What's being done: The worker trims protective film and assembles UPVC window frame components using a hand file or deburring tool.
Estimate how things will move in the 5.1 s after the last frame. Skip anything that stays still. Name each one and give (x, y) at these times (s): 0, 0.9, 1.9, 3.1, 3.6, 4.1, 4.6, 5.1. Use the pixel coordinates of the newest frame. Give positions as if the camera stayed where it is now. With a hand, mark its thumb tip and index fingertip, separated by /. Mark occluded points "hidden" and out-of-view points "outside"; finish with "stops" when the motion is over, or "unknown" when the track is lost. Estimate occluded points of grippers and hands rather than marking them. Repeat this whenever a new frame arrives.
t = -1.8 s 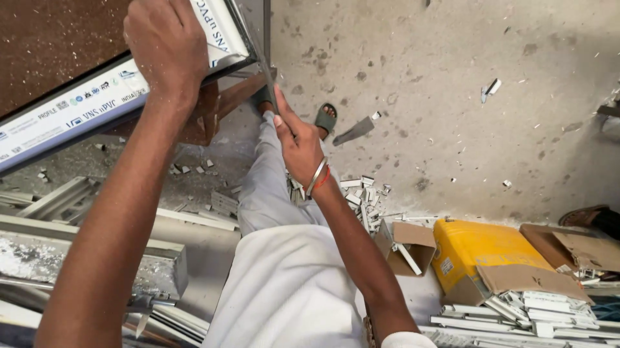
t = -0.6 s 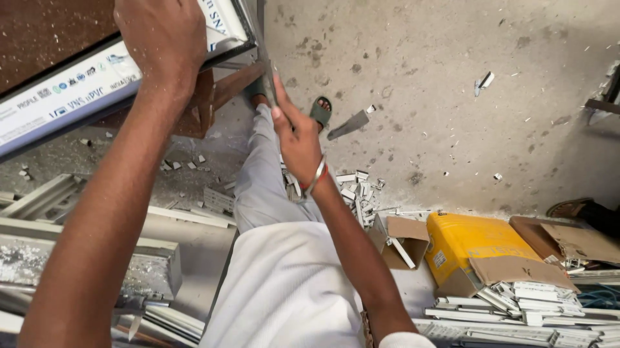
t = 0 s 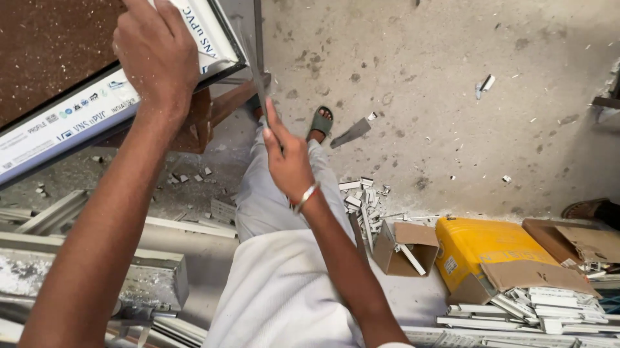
white uPVC window frame: (111, 97) (180, 55) (101, 105) (63, 70) outside outside outside outside
flat metal hand file: (259, 85) (283, 100) (244, 119) (239, 22) outside outside outside outside
left hand: outside/(163, 29) (135, 10)/outside (147, 4)/outside (176, 7)/outside outside outside outside outside
right hand: (265, 129)/(268, 97) (286, 149)/(288, 121) (258, 144)/(257, 117) (232, 38)/(230, 19) outside outside outside outside

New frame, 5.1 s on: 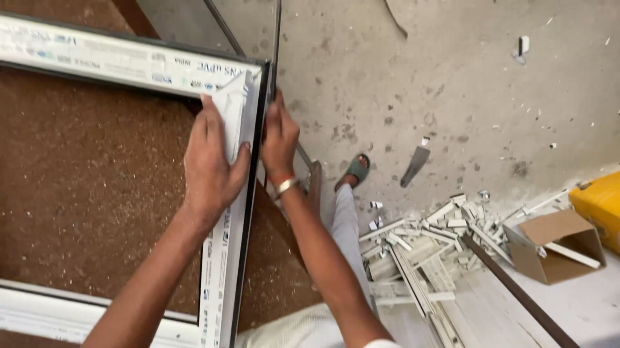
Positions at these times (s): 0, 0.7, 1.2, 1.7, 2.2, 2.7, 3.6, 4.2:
white uPVC window frame: (225, 102) (233, 106) (227, 100) (228, 100) (223, 96) (220, 93) (210, 84) (215, 88)
flat metal hand file: (274, 72) (272, 66) (270, 73) (270, 51) (265, 65) (265, 56) (258, 53) (267, 76)
left hand: (240, 144)/(198, 93) (240, 142)/(192, 92) (240, 139)/(198, 93) (239, 138)/(195, 88) (238, 138)/(195, 89) (231, 132)/(187, 81) (231, 125)/(186, 77) (230, 128)/(182, 83)
right hand: (272, 99)/(273, 83) (272, 90)/(276, 68) (272, 94)/(273, 74) (270, 83)/(273, 63) (270, 78)/(271, 58) (264, 80)/(268, 59) (263, 56)/(268, 34) (270, 98)/(271, 82)

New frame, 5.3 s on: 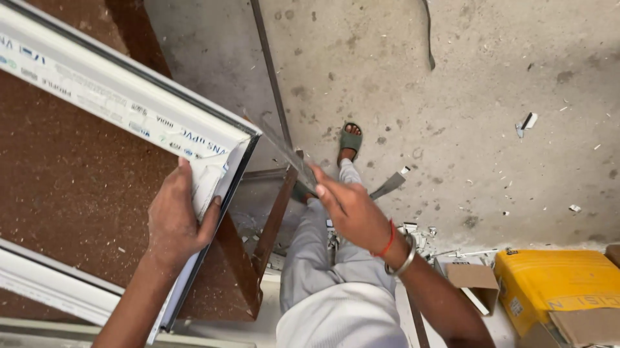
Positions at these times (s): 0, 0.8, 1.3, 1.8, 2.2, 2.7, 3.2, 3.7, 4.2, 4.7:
white uPVC window frame: (201, 164) (137, 299) (137, 299) (137, 299) (137, 299) (137, 299) (137, 299) (137, 299) (171, 277) (135, 286)
flat metal hand file: (293, 159) (429, 268) (357, 250) (336, 273) (337, 289) (333, 273) (338, 272) (332, 260) (210, 304) (189, 273)
left hand: (214, 201)/(179, 161) outside outside outside outside outside outside outside (84, 340)/(94, 332) (138, 346)/(144, 341)
right hand: (317, 189)/(308, 164) (418, 272)/(424, 282) (391, 298)/(402, 305) (358, 305)/(369, 309) (372, 329)/(381, 331) (374, 333)/(379, 331) (363, 335)/(367, 330) (336, 280)/(340, 273) (200, 313)/(213, 293) (184, 283)/(194, 267)

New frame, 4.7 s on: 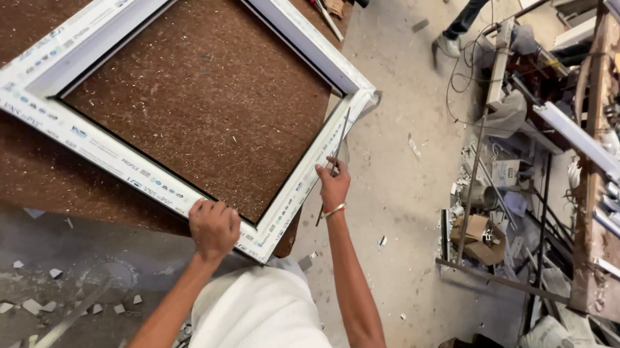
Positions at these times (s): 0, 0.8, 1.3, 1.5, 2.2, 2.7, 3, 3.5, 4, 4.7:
white uPVC window frame: (179, 193) (222, 181) (258, 180) (259, 183) (293, 187) (293, 188) (295, 186) (297, 189) (306, 191) (308, 192)
flat metal hand file: (337, 155) (360, 223) (338, 255) (345, 265) (347, 219) (346, 223) (344, 209) (351, 216) (362, 225) (354, 218)
left hand: (238, 211)/(232, 216) (327, 214)/(321, 195) (329, 208)/(327, 191) (331, 208)/(329, 191) (324, 212)/(325, 196) (326, 212)/(327, 195) (325, 212)/(326, 194) stops
right hand: (320, 165)/(328, 159) (358, 229)/(351, 227) (337, 270)/(338, 256) (344, 279)/(343, 262) (344, 250)/(348, 234) (343, 250)/(349, 232) (338, 239)/(343, 223) (349, 246)/(356, 228) (357, 246)/(369, 229) (349, 244)/(360, 228)

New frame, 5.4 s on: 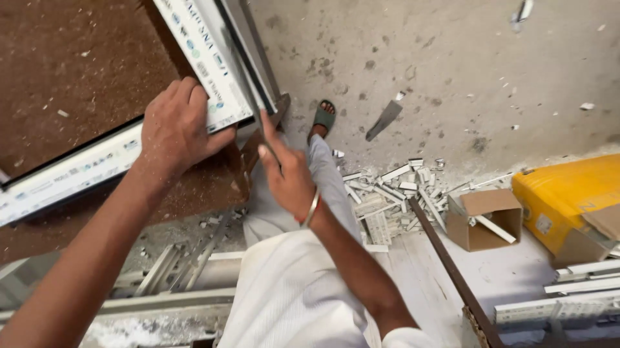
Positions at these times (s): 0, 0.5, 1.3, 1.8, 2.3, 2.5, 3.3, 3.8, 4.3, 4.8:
white uPVC window frame: (134, 145) (121, 151) (118, 150) (132, 148) (135, 153) (132, 148) (155, 137) (152, 130) (156, 125) (163, 126)
flat metal hand file: (250, 95) (260, 146) (255, 139) (252, 102) (253, 106) (267, 183) (292, 151) (291, 142) (278, 105) (281, 93)
left hand: (226, 132)/(200, 107) (227, 133)/(198, 101) (226, 130)/(198, 104) (226, 133)/(198, 110) (228, 129)/(201, 101) (222, 134)/(197, 108) (244, 113)/(244, 107) (216, 76)/(166, 29) (224, 78)/(181, 29) (220, 84)/(183, 35)
right hand: (265, 142)/(269, 103) (268, 167)/(270, 131) (267, 186)/(269, 148) (265, 157)/(267, 121) (269, 160)/(272, 123) (295, 222)/(291, 189) (305, 195)/(307, 164) (298, 182)/(301, 149) (288, 157)/(295, 121) (285, 153)/(295, 117)

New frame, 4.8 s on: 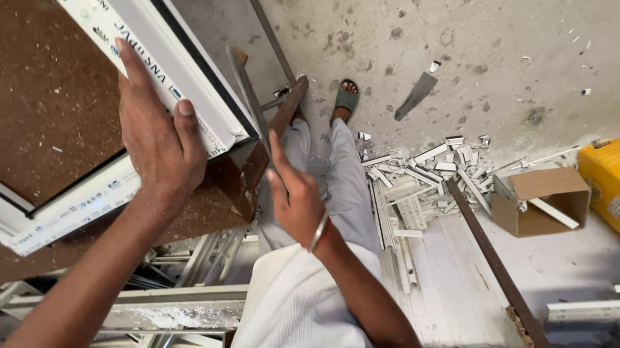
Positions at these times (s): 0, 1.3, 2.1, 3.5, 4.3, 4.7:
white uPVC window frame: (121, 176) (157, 101) (148, 84) (144, 96) (146, 91) (153, 91)
flat metal hand file: (256, 111) (288, 168) (248, 115) (260, 138) (268, 152) (274, 109)
left hand: (173, 120)/(111, 72) (170, 112)/(116, 72) (164, 100)/(94, 50) (172, 112)/(116, 69) stops
right hand: (270, 181)/(275, 139) (301, 220)/(302, 184) (271, 176)/(270, 131) (278, 189)/(281, 144) (285, 209)/(289, 163) (287, 160)/(289, 121)

